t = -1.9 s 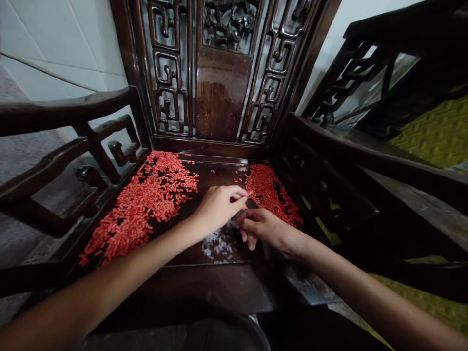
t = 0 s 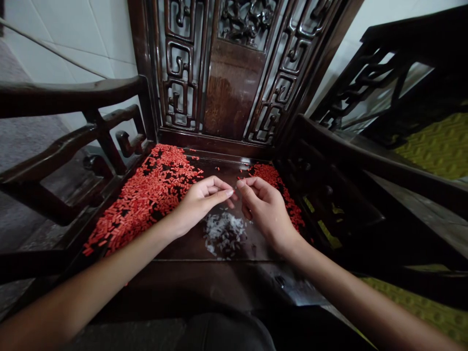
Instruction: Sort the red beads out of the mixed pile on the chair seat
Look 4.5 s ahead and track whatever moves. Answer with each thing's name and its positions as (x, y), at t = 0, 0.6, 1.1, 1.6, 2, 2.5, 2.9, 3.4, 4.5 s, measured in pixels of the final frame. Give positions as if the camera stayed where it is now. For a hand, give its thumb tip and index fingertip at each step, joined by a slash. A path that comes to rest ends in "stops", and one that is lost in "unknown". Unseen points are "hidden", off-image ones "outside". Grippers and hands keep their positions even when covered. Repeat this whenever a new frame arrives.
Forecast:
right hand: (237, 181)/(240, 191) (237, 179)/(239, 190) (234, 180)/(236, 190) (236, 184)/(234, 193) (237, 193)/(233, 196) (238, 190)/(236, 197) (235, 188)/(233, 199) (235, 190)/(238, 202) (237, 195)/(238, 204)

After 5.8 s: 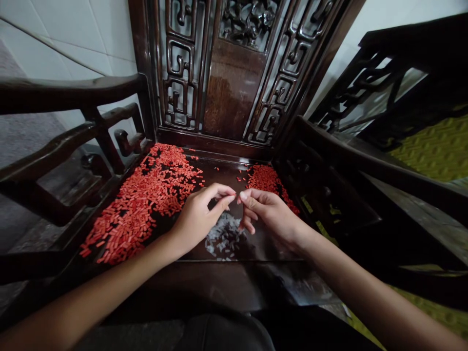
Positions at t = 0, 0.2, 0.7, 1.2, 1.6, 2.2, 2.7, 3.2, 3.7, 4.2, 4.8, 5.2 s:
small red bead: (238, 200) (230, 195) (259, 182) hidden hidden hidden hidden hidden hidden hidden hidden hidden
left hand: (232, 199)/(235, 196) (229, 196)/(231, 188) (260, 184)/(259, 180) (234, 188)/(232, 189) (238, 201)/(238, 196) (223, 195)/(224, 197) (222, 192)/(224, 197) (222, 193)/(224, 196) (190, 186)/(187, 181) (190, 181)/(190, 184) (227, 193)/(227, 192) (228, 191)/(228, 198)
right hand: (240, 196)/(241, 207) (238, 203)/(241, 212) (240, 209)/(245, 212) (242, 201)/(247, 209) (241, 187)/(246, 201) (228, 194)/(227, 201) (229, 196)/(224, 200) (226, 195)/(223, 201) (228, 202)/(225, 207) (232, 203)/(231, 211) (237, 193)/(235, 200) (235, 194)/(234, 202)

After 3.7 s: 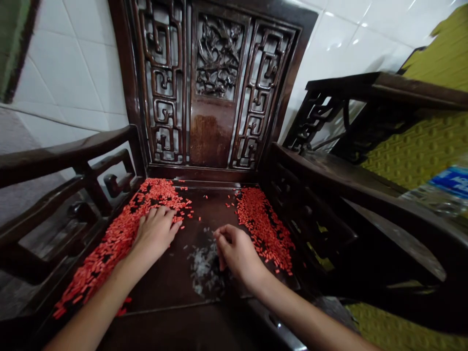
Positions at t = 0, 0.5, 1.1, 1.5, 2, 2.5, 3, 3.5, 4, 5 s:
small red bead: hidden hidden (214, 223) (215, 226) (210, 222) (209, 221) (215, 228) (215, 229) (213, 233) (215, 239)
left hand: (179, 218)/(177, 212) (179, 214)/(179, 216) (212, 224)/(213, 222) (213, 221)/(214, 228) (210, 219)/(210, 222) (208, 221)/(215, 217) (212, 230)/(220, 223) (212, 233)/(219, 229) (207, 233)/(210, 233) (211, 238)/(209, 242)
right hand: (215, 232)/(213, 237) (218, 234)/(218, 241) (220, 224)/(220, 230) (218, 225)/(218, 233) (219, 225)/(219, 233) (218, 224)/(221, 234) (217, 227)/(220, 237) (216, 228)/(218, 237) (215, 230)/(217, 238) (218, 236)/(216, 244)

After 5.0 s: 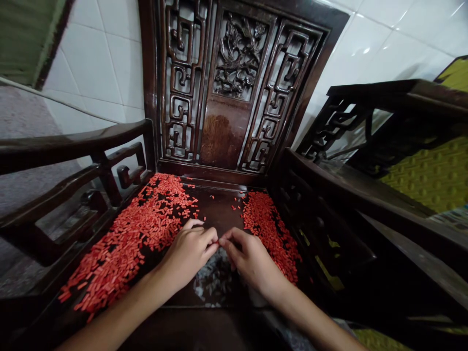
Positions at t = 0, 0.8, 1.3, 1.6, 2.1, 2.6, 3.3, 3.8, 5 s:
left hand: (215, 241)/(213, 245) (216, 246)/(215, 250) (217, 245)/(216, 251) (217, 245)/(215, 253) (217, 245)/(215, 250) (221, 246)/(220, 247) (223, 243)/(220, 247) (225, 246)/(221, 249) (226, 259)/(214, 259)
right hand: (223, 240)/(220, 248) (219, 245)/(221, 250) (218, 243)/(222, 251) (217, 245)/(222, 254) (219, 248)/(219, 250) (224, 240)/(223, 246) (225, 239)/(225, 245) (247, 222)/(246, 216) (227, 255)/(225, 260)

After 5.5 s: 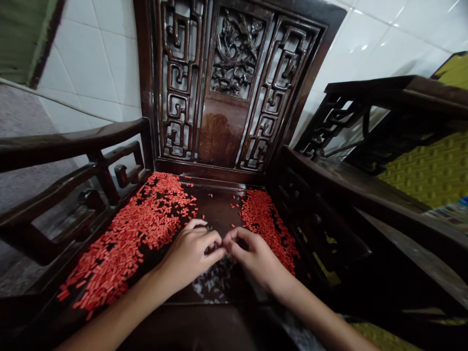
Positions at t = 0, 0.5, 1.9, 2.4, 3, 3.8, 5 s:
left hand: (223, 247)/(216, 251) (228, 240)/(226, 249) (223, 243)/(223, 249) (223, 245)/(221, 253) (189, 225)/(189, 220) (218, 232)/(218, 231) (216, 231)/(220, 228)
right hand: (225, 241)/(227, 249) (225, 229)/(226, 238) (229, 240)/(227, 247) (225, 240)/(227, 250) (231, 233)/(233, 241) (228, 226)/(229, 237) (224, 226)/(226, 236)

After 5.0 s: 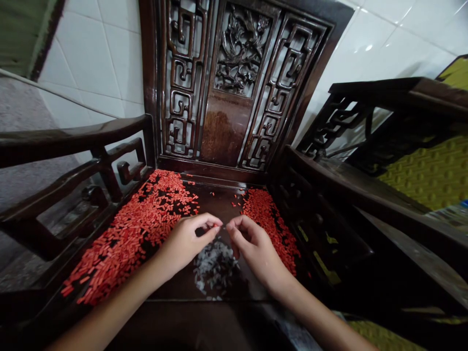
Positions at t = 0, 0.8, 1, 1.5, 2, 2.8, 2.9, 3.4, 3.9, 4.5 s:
left hand: (219, 229)/(223, 227) (220, 230)/(229, 228) (222, 232)/(232, 230) (222, 229)/(225, 230) (223, 234)/(230, 229) (221, 235)/(225, 235) (220, 235)/(224, 235) (226, 237)/(226, 237) (226, 234)/(226, 233) (223, 232)/(222, 234)

